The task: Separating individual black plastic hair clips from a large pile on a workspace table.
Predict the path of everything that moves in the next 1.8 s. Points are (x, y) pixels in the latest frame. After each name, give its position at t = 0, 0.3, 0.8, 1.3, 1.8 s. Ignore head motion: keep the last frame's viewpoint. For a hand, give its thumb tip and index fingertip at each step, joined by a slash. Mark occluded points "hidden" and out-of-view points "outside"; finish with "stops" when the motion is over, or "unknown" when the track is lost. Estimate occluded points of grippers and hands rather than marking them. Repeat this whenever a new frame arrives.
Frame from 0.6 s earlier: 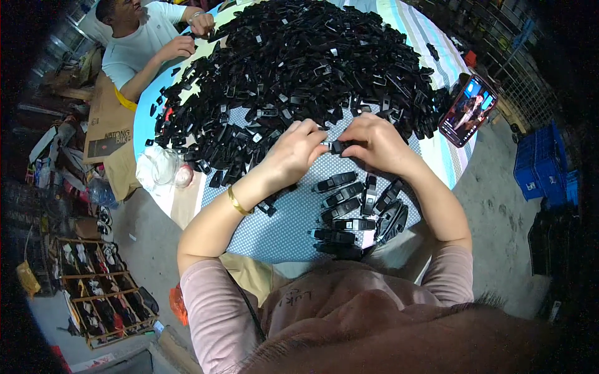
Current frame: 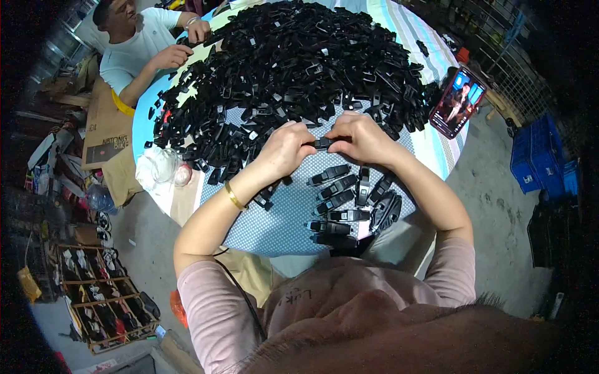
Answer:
black plastic clip: (322, 143) (334, 167) hidden hidden hidden
bunch of black plastic clips: (354, 205) (356, 207) (370, 241) hidden hidden
small cluster of black clip parts: (267, 194) (267, 194) (267, 194) (283, 162) (285, 123)
left hand: (314, 150)/(311, 145) (333, 193)/(327, 158) (344, 272)/(361, 229) (286, 176)/(291, 148) (252, 79)/(244, 64)
right hand: (331, 152)/(329, 136) (339, 172)/(333, 162) (370, 221)/(359, 218) (342, 211)/(335, 193) (338, 106)/(327, 91)

